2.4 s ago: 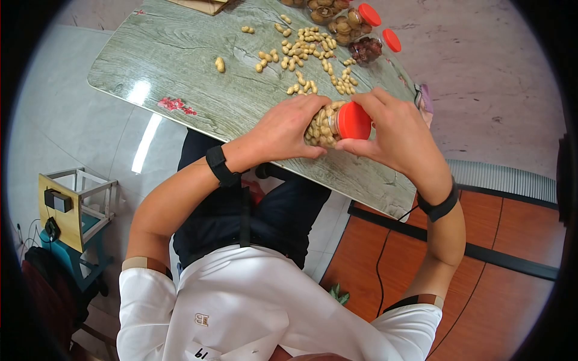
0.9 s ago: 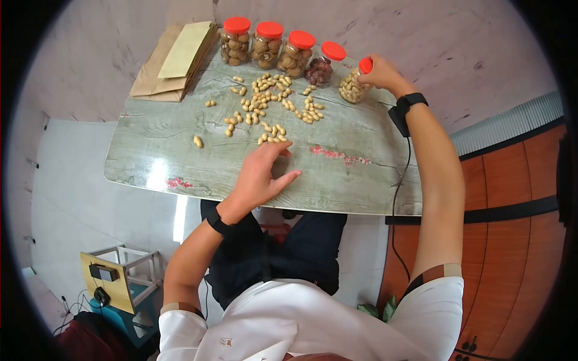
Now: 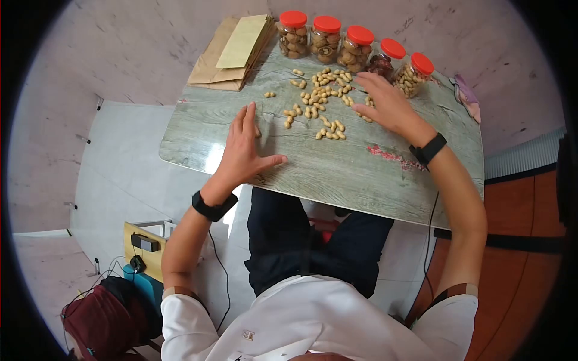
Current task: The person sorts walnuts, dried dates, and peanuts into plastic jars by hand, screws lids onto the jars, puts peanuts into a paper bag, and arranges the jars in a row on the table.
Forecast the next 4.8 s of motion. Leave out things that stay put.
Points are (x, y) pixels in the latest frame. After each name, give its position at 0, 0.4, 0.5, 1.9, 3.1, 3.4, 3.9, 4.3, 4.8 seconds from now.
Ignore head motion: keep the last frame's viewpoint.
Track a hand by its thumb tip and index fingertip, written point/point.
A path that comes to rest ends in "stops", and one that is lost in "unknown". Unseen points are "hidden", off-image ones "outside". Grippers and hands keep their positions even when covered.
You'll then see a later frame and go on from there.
pile of loose peanuts: (323, 97) (315, 103) (316, 104) (338, 107) (332, 112) (343, 102) (343, 113) stops
left hand: (283, 156)/(254, 101) (305, 116)/(275, 76) (308, 110)/(280, 72) (323, 138)/(311, 81) (324, 143)/(298, 91) (349, 130)/(324, 86) (255, 61)/(222, 41) (247, 62)/(221, 49) (242, 60)/(213, 55)
right hand: (354, 103)/(356, 79) (308, 88)/(305, 74) (312, 91)/(309, 77) (361, 95)/(361, 84) (346, 115)/(359, 89) (343, 109)/(353, 89) (370, 137)/(374, 111) (391, 156)/(394, 133) (391, 159)/(395, 139)

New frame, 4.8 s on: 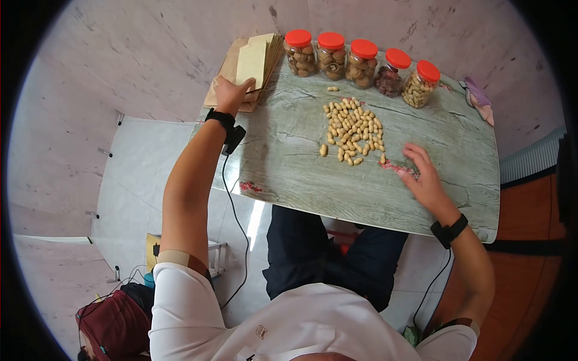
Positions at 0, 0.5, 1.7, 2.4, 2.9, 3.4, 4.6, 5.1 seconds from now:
small yellow paper bag: (251, 63) (252, 62) (239, 58) (337, 148) (338, 191) (304, 186) (287, 160) (296, 156)
left hand: (254, 81)/(226, 77) (262, 83)/(240, 81) (230, 77)/(236, 81) (288, 168)/(311, 160) (316, 198)/(275, 144) (323, 201)/(277, 158) (311, 187)/(255, 148) (312, 186)/(259, 145)
right hand: (401, 173)/(405, 152) (403, 174)/(403, 160) (405, 173)/(403, 161) (379, 152)/(381, 133) (357, 181)/(361, 181) (311, 197)/(321, 188) (306, 180)/(304, 172) (318, 156)/(310, 145)

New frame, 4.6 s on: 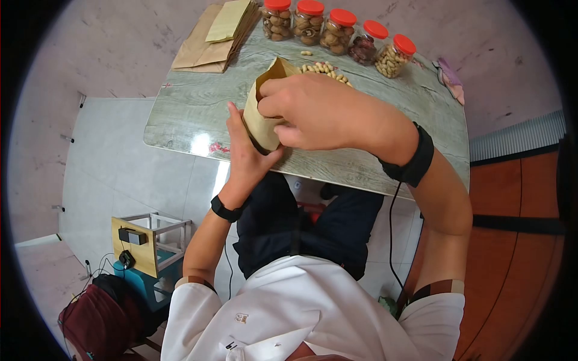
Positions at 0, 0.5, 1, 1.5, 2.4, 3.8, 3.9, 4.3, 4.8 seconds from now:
small yellow paper bag: (264, 110) (271, 111) (274, 102) (280, 98) (283, 101) (293, 99) (292, 102) stops
pile of loose peanuts: (325, 71) (325, 71) (325, 71) (324, 73) (330, 73) (339, 98) stops
handful of peanuts: hidden hidden hidden hidden hidden (333, 47) (313, 57) (292, 72) hidden
left hand: (284, 145)/(228, 102) (285, 145)/(233, 98) (286, 142)/(235, 97) (291, 140)/(243, 91) (290, 141)/(244, 92) (292, 142)/(245, 92) (291, 141)/(245, 92) (292, 145)/(250, 91) (293, 145)/(251, 91)
right hand: (286, 127)/(284, 120) (302, 100)/(293, 90) (314, 131)/(316, 80) (314, 109)/(308, 86) (320, 96)/(317, 88) (302, 41)/(303, 50) (286, 61)/(292, 68) (302, 78)/(303, 77) (287, 69)/(296, 65)

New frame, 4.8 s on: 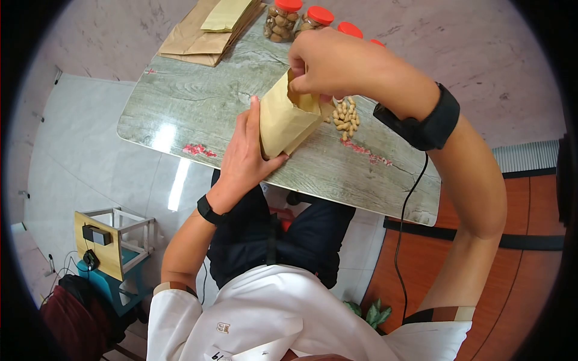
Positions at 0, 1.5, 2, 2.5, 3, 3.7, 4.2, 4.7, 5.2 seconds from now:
small yellow paper bag: (289, 116) (262, 110) (264, 110) (266, 112) (272, 112) (279, 112) (284, 113) (278, 123) (276, 123)
pile of loose peanuts: (346, 117) (348, 101) (331, 101) (328, 100) (346, 124) stops
handful of peanuts: hidden hidden hidden hidden (320, 100) (327, 88) (355, 59) (283, 85) (272, 82)
left hand: (283, 156)/(251, 94) (282, 157)/(251, 110) (281, 155)/(254, 113) (282, 158)/(256, 110) (282, 158)/(249, 102) (283, 158)/(243, 99) stops
right hand: (302, 80)/(309, 77) (308, 114)/(304, 93) (311, 111)/(318, 77) (309, 109)/(313, 95) (311, 103)/(316, 96) (321, 88)/(321, 83) (339, 50)/(332, 51) (284, 86)/(285, 83) (282, 81)/(282, 75)

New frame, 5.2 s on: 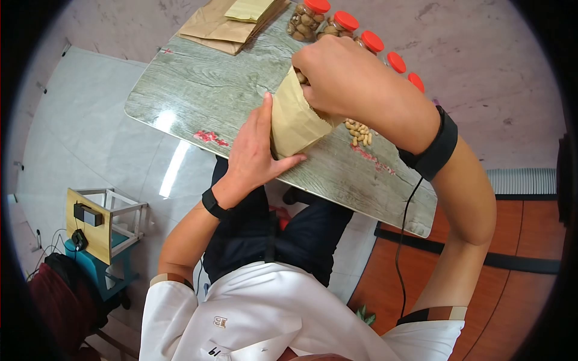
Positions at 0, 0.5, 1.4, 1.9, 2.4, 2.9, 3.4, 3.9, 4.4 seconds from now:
small yellow paper bag: (297, 120) (301, 119) (299, 110) (280, 109) (283, 109) (291, 109) (303, 112) (302, 121) (295, 118)
pile of loose peanuts: (359, 132) (359, 132) (359, 132) (344, 106) (331, 93) stops
handful of peanuts: hidden hidden hidden hidden (339, 105) (341, 102) (373, 62) (313, 83) hidden
left hand: (302, 158)/(266, 90) (302, 157)/(266, 89) (297, 156)/(267, 94) (291, 155)/(274, 117) (293, 154)/(279, 117) (296, 153)/(280, 113) (299, 155)/(267, 90) stops
right hand: (313, 80)/(312, 74) (291, 54)/(301, 50) (362, 150)/(383, 109) (327, 119)/(343, 82) (331, 107)/(339, 99) (333, 105)/(338, 100) (352, 60)/(349, 61) (318, 87)/(320, 87) (310, 83)/(311, 77)

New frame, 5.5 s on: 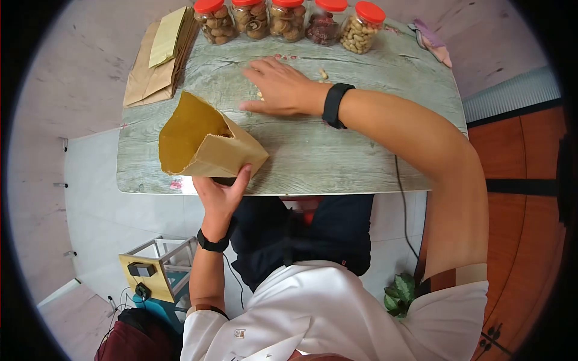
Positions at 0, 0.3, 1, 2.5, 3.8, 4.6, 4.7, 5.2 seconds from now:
small yellow paper bag: (210, 141) (209, 141) (214, 134) (226, 130) (227, 132) (228, 127) (228, 127) (223, 128)
pile of loose peanuts: (265, 92) (274, 87) (278, 85) (284, 100) (284, 100) (284, 100) (286, 97) (297, 93)
handful of peanuts: hidden hidden hidden (191, 83) (147, 117) hidden hidden hidden
left hand: (247, 166)/(219, 148) (248, 166)/(220, 147) (251, 167)/(220, 147) (255, 167)/(181, 135) (255, 167)/(179, 136) (256, 168)/(182, 135) (256, 168)/(188, 134) (255, 165)/(213, 139)
right hand: (245, 102)/(247, 73) (281, 101)/(271, 79) (266, 103)/(271, 57) (176, 100)/(182, 83) (107, 128)/(153, 121) (296, 86)/(310, 64) (293, 90)/(308, 70) (306, 92)/(305, 83)

